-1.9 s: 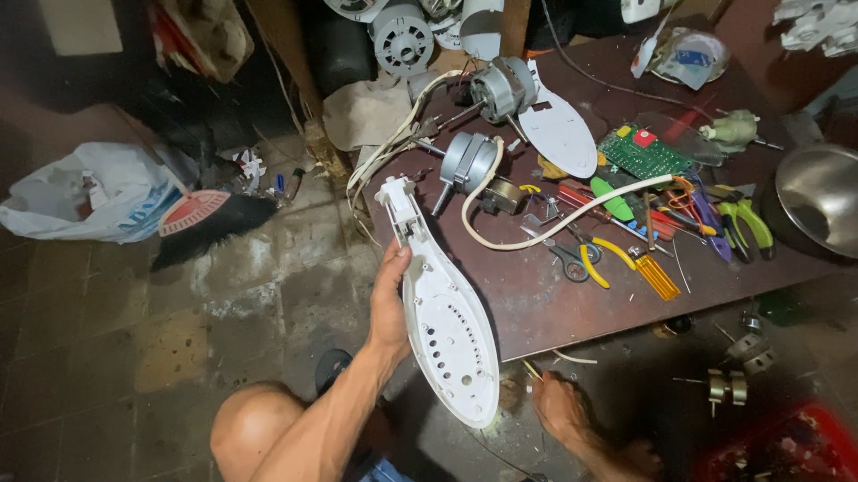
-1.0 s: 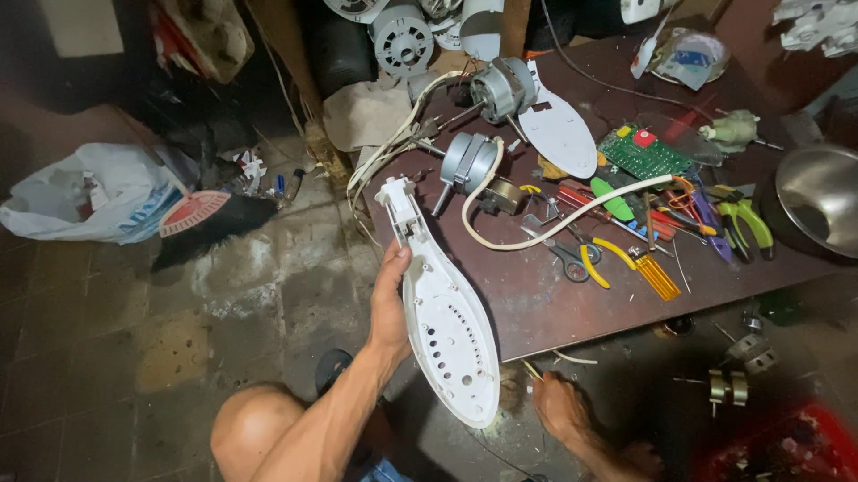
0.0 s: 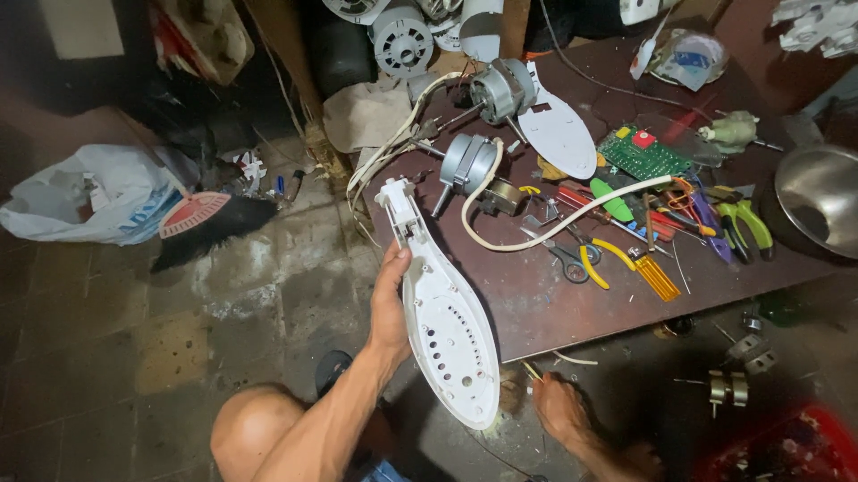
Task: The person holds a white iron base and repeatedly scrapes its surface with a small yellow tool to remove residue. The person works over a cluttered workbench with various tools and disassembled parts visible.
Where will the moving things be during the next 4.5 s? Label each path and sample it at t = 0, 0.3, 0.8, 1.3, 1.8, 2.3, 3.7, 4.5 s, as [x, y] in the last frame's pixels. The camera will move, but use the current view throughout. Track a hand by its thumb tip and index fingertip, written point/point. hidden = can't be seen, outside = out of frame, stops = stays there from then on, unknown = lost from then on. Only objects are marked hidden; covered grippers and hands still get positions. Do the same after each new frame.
small yellow-handled blade tool: [532, 371] [534, 372] [552, 390] [560, 405] [495, 387] [489, 384] [479, 386] [479, 389]
left hand: [407, 254]/[421, 240] [407, 254]/[419, 237] [408, 255]/[416, 235] [407, 253]/[410, 232] [407, 254]/[402, 236] stops
right hand: [537, 381]/[543, 394] [536, 382]/[541, 394] [564, 403]/[567, 426] [574, 436]/[559, 423] [508, 408]/[512, 416] [498, 409]/[510, 423] [481, 418]/[498, 415] [481, 420]/[501, 430]

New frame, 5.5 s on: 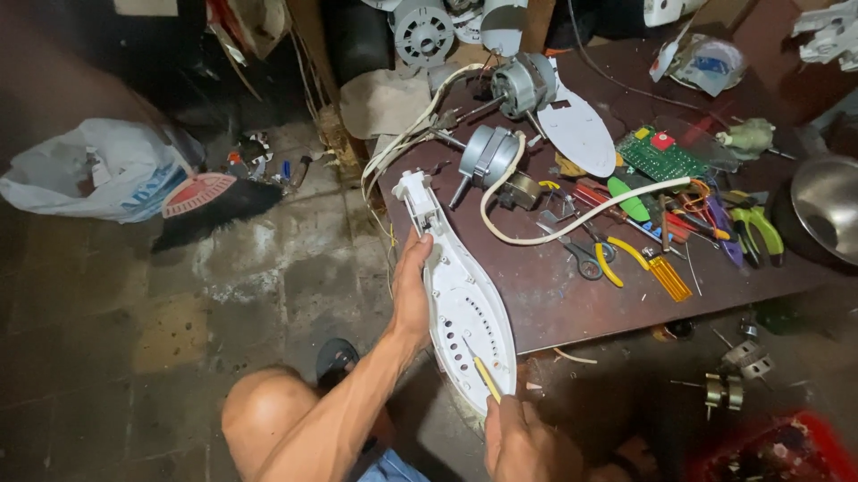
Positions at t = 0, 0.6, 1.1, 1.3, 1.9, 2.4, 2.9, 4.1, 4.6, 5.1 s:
small yellow-handled blade tool: [488, 379] [490, 377] [491, 374] [490, 373] [488, 370] [487, 369] [486, 369] [490, 376] [500, 390] [649, 438]
right hand: [488, 407]/[507, 418] [492, 403]/[508, 419] [494, 410]/[510, 411] [493, 401]/[508, 405] [491, 400]/[510, 411] [489, 398]/[509, 408] [492, 399]/[511, 408] [491, 404]/[516, 397] [502, 423]/[520, 438] [686, 471]/[667, 475]

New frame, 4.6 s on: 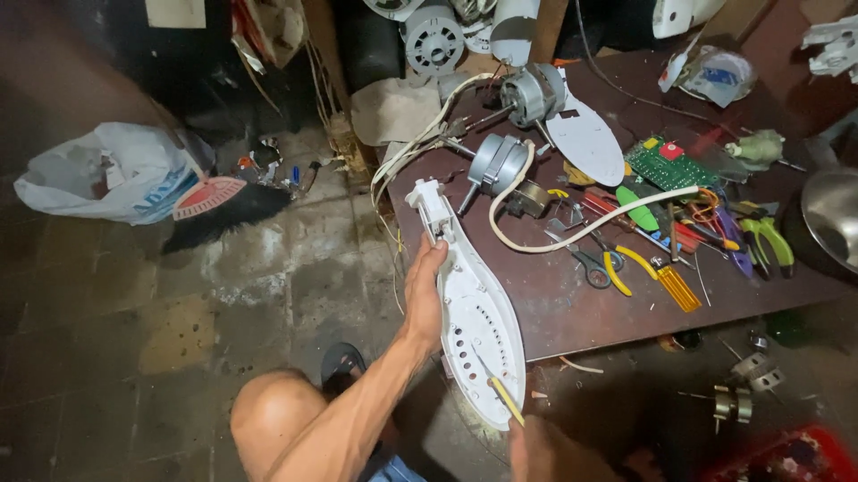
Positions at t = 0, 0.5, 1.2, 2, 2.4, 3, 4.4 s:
small yellow-handled blade tool: [505, 398] [656, 449] [542, 379] stops
left hand: [440, 246]/[423, 232] [429, 244]/[418, 230] [430, 242]/[440, 239] [430, 242]/[439, 246] [427, 242]/[439, 233] [429, 242]/[442, 233] [427, 243]/[443, 241]
right hand: [507, 431]/[525, 446] outside [547, 396]/[545, 408] [550, 403]/[543, 415] [545, 399]/[542, 413] [545, 397]/[544, 406] [547, 395]/[545, 413]

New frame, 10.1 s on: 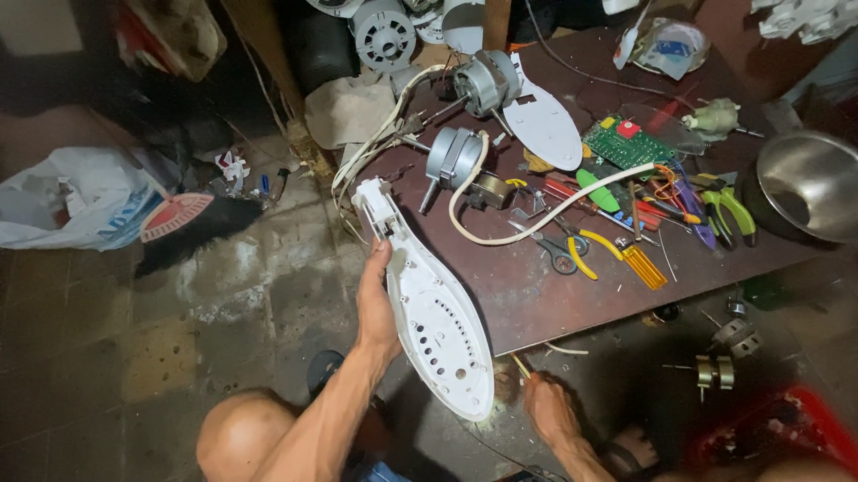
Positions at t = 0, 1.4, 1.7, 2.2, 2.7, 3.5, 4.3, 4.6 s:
small yellow-handled blade tool: [521, 366] [521, 366] [522, 367] [542, 396] [526, 395] [486, 391] [480, 393] [475, 394]
left hand: [385, 245]/[402, 244] [384, 247]/[399, 229] [384, 246]/[399, 234] [385, 247]/[396, 225] [385, 244]/[382, 227] [382, 248]/[384, 229] [382, 247]/[390, 224] [380, 248]/[379, 234]
right hand: [531, 383]/[530, 393] [529, 382]/[526, 401] [530, 382]/[528, 396] [554, 416]/[579, 429] unknown

